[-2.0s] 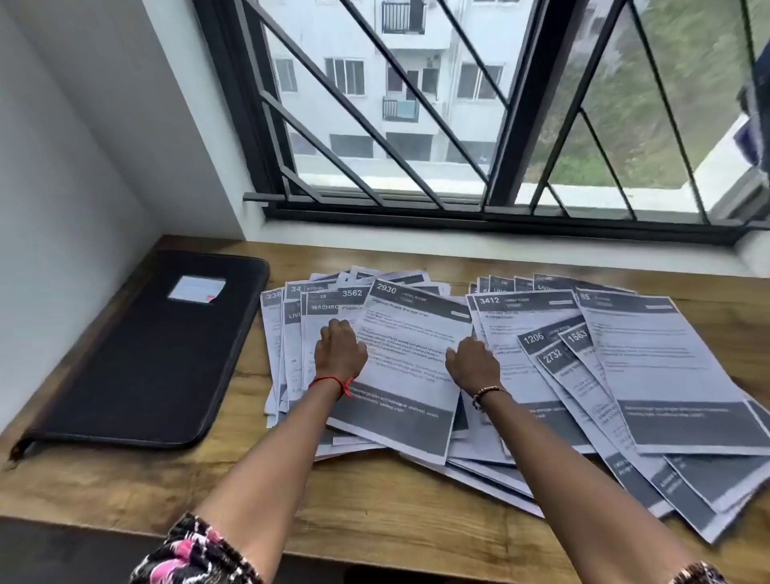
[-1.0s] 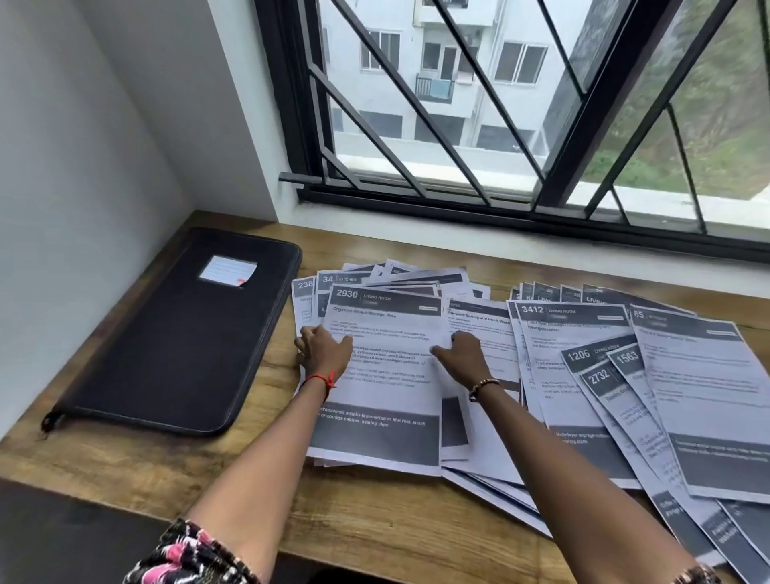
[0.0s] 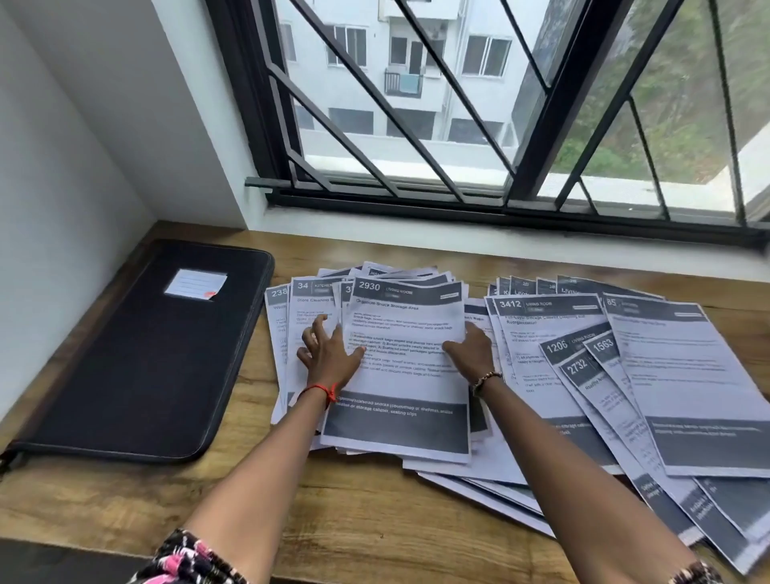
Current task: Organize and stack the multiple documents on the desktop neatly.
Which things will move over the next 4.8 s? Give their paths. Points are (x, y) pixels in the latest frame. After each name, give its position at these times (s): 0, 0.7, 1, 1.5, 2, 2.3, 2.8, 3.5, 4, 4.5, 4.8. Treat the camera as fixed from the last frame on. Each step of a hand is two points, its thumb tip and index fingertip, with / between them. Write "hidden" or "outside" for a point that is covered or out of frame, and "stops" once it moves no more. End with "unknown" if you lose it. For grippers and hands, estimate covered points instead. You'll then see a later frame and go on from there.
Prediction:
stack of printed documents: (402, 365) (421, 375) (503, 378) (671, 396) (700, 400) (699, 411) (672, 431) (573, 390) (564, 390) (627, 383) (645, 386)
left hand: (364, 344)/(344, 331) (383, 328)/(360, 313) (446, 328)/(417, 306) (603, 341)/(566, 325) (619, 365)/(580, 353) (609, 379)/(569, 384) (592, 383)/(554, 359) (522, 328)/(511, 324) (519, 345)/(491, 321) (536, 342)/(505, 320) (540, 336)/(515, 330)
right hand: (446, 345)/(450, 332) (479, 372)/(478, 346) (559, 386)/(560, 358) (742, 412)/(739, 385) (737, 379)/(744, 379) (704, 387)/(712, 356) (679, 385)/(684, 372) (614, 362)/(625, 353) (602, 354)/(618, 350) (672, 351)/(670, 356) (681, 356)/(718, 372)

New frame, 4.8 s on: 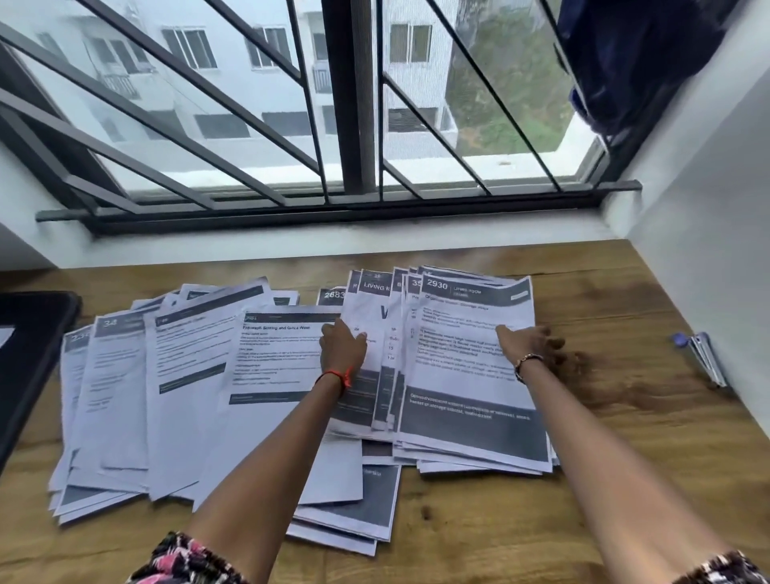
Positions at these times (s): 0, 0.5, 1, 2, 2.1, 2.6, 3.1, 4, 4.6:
stack of printed documents: (467, 365) (408, 351) (387, 337) (291, 399) (296, 396) (372, 386) (355, 399) (337, 416) (369, 396)
left hand: (363, 333)/(344, 331) (368, 335)/(349, 321) (338, 339)/(331, 316) (248, 379)/(245, 377) (250, 380)/(248, 376) (308, 375)/(312, 368) (307, 371)/(300, 368) (282, 378)/(267, 385) (321, 370)/(323, 368)
right hand: (498, 329)/(536, 338) (434, 326)/(458, 327) (429, 314)/(456, 311) (342, 378)/(363, 347) (351, 377)/(361, 352) (413, 367)/(421, 362) (403, 364)/(415, 368) (374, 372)/(405, 373) (409, 363)/(427, 355)

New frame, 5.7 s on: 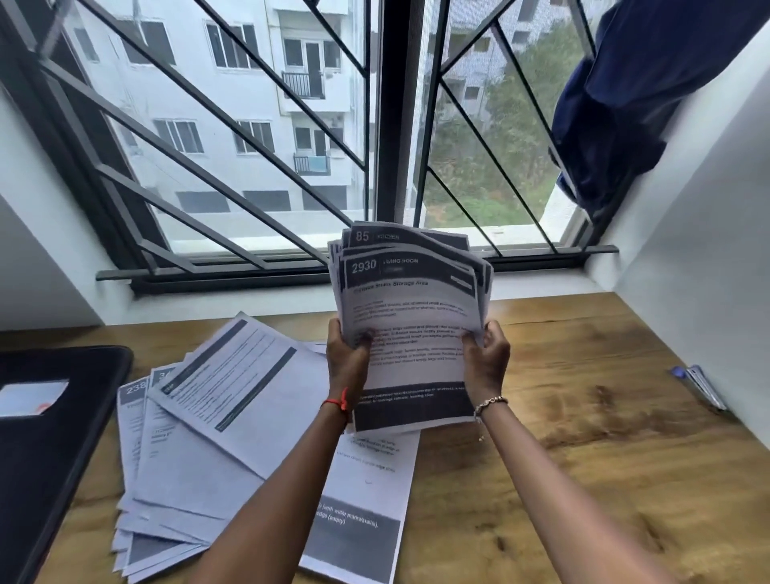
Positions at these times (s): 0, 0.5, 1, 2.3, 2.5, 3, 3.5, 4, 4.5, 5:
stack of printed documents: (411, 335) (425, 327) (384, 295) (279, 397) (280, 400) (267, 432) (242, 434) (252, 438) (352, 448) (343, 452)
left hand: (374, 328)/(358, 324) (391, 321)/(373, 308) (340, 288)/(330, 291) (221, 404)/(211, 382) (223, 392)/(233, 365) (222, 404)/(203, 395) (187, 411)/(199, 398) (198, 417)/(205, 411) (305, 411)/(310, 402) (299, 418)/(298, 391)
right hand: (465, 327)/(473, 335) (472, 327)/(488, 312) (428, 278)/(444, 274) (289, 357)/(306, 338) (316, 354)/(328, 352) (313, 386)/(340, 377) (285, 387)/(291, 384) (297, 398)/(304, 395) (393, 410)/(405, 415) (388, 420)/(415, 410)

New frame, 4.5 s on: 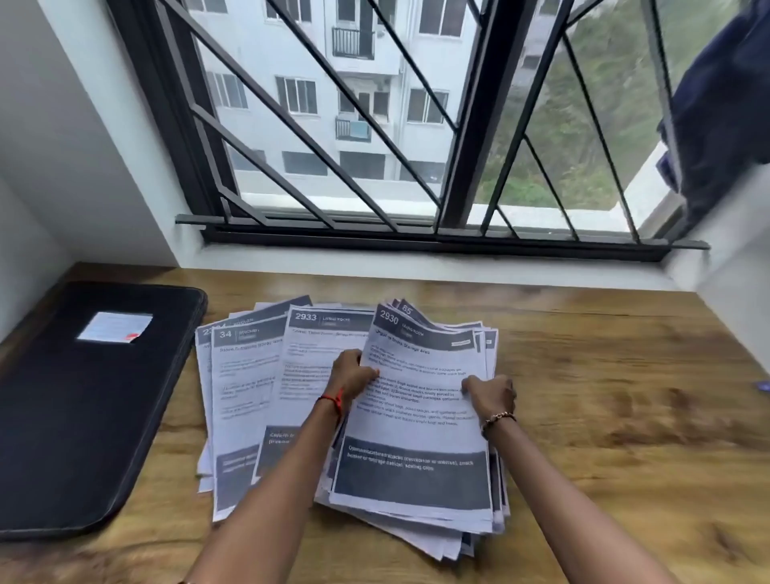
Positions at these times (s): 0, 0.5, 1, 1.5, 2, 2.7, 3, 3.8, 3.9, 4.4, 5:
stack of printed documents: (417, 415) (407, 418) (359, 389) (341, 393) (302, 386) (293, 400) (295, 399) (337, 349) (359, 325) (471, 370) (468, 396)
left hand: (373, 374)/(377, 365) (368, 380)/(366, 353) (315, 359)/(295, 336) (296, 364)/(293, 364) (246, 371)/(249, 369) (246, 389)/(244, 367) (249, 371)/(232, 381) (290, 329)/(279, 318) (312, 312)/(300, 302) (423, 330)/(412, 302) (427, 317)/(415, 299)
right hand: (462, 385)/(471, 391) (454, 393)/(480, 387) (403, 358)/(413, 359) (378, 362)/(393, 359) (343, 351)/(348, 343) (331, 352)/(364, 354) (338, 357)/(351, 358) (381, 326)/(386, 315) (405, 308)/(412, 300) (514, 335)/(520, 309) (507, 324)/(512, 327)

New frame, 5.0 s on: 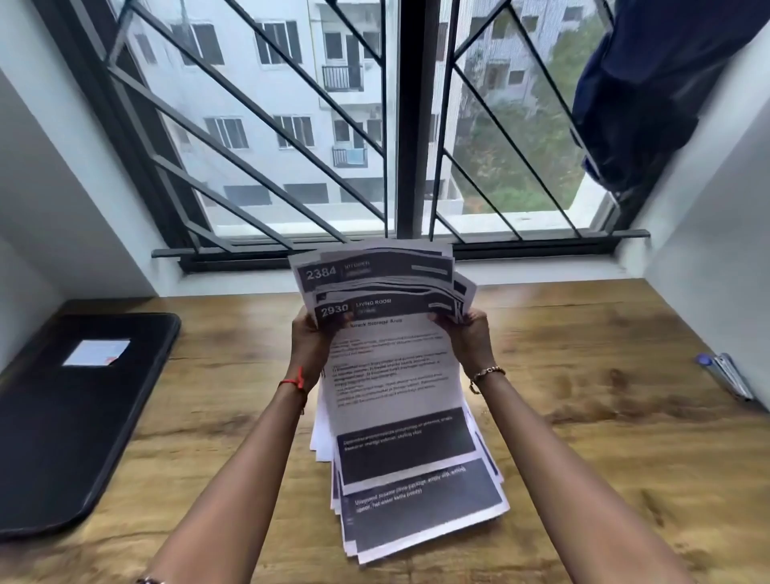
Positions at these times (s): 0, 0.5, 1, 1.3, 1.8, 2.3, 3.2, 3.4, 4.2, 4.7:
stack of printed documents: (395, 385) (393, 370) (397, 303) (397, 278) (396, 277) (395, 284) (391, 299) (398, 284) (383, 386) (379, 385)
left hand: (350, 317)/(341, 302) (356, 375)/(354, 359) (364, 308)/(359, 298) (357, 296)/(355, 278) (352, 284)/(348, 265) (353, 295)/(350, 284) (354, 320)/(343, 311) (358, 311)/(344, 304) (356, 383)/(329, 381) (337, 364)/(328, 380)
right hand: (428, 318)/(435, 321) (425, 302)/(431, 301) (438, 271)/(447, 261) (437, 270)/(444, 250) (431, 260)/(441, 237) (430, 274)/(438, 256) (418, 309)/(430, 314) (425, 300)/(437, 297) (418, 361)/(441, 355) (423, 360)/(439, 365)

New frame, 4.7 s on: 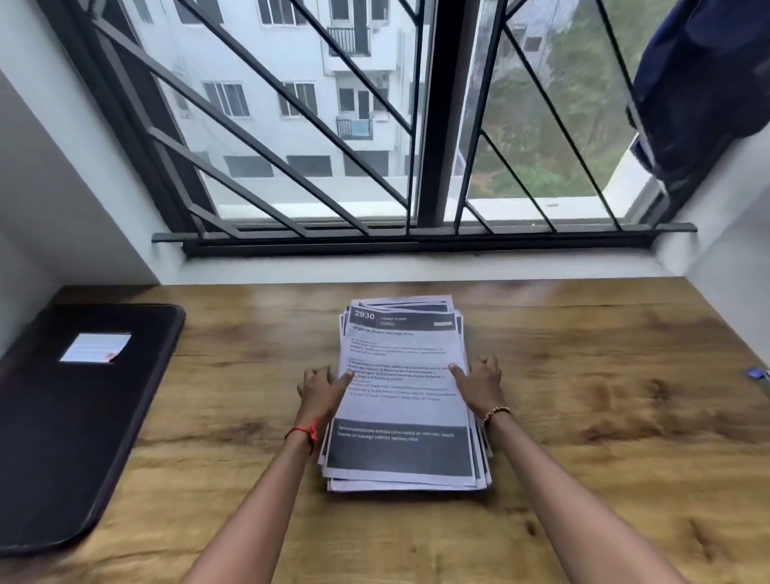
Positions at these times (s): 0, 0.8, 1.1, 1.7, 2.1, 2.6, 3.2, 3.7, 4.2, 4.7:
stack of printed documents: (402, 391) (405, 390) (404, 382) (406, 382) (400, 375) (405, 376) stops
left hand: (357, 369)/(346, 385) (436, 509)/(437, 414) (431, 478)/(419, 408) (354, 310)/(351, 330) (359, 310)/(332, 302) (349, 326)/(327, 310) (470, 466)/(476, 396) (476, 446)/(484, 402) (484, 445)/(488, 391) (337, 380)/(320, 364)
right hand: (450, 366)/(465, 370) (395, 294)/(390, 283) (392, 299)/(389, 302) (464, 306)/(470, 301) (421, 302)/(431, 284) (425, 298)/(431, 278) (407, 289)/(407, 291) (407, 291)/(409, 293) (413, 299)/(416, 286) (472, 343)/(475, 337)

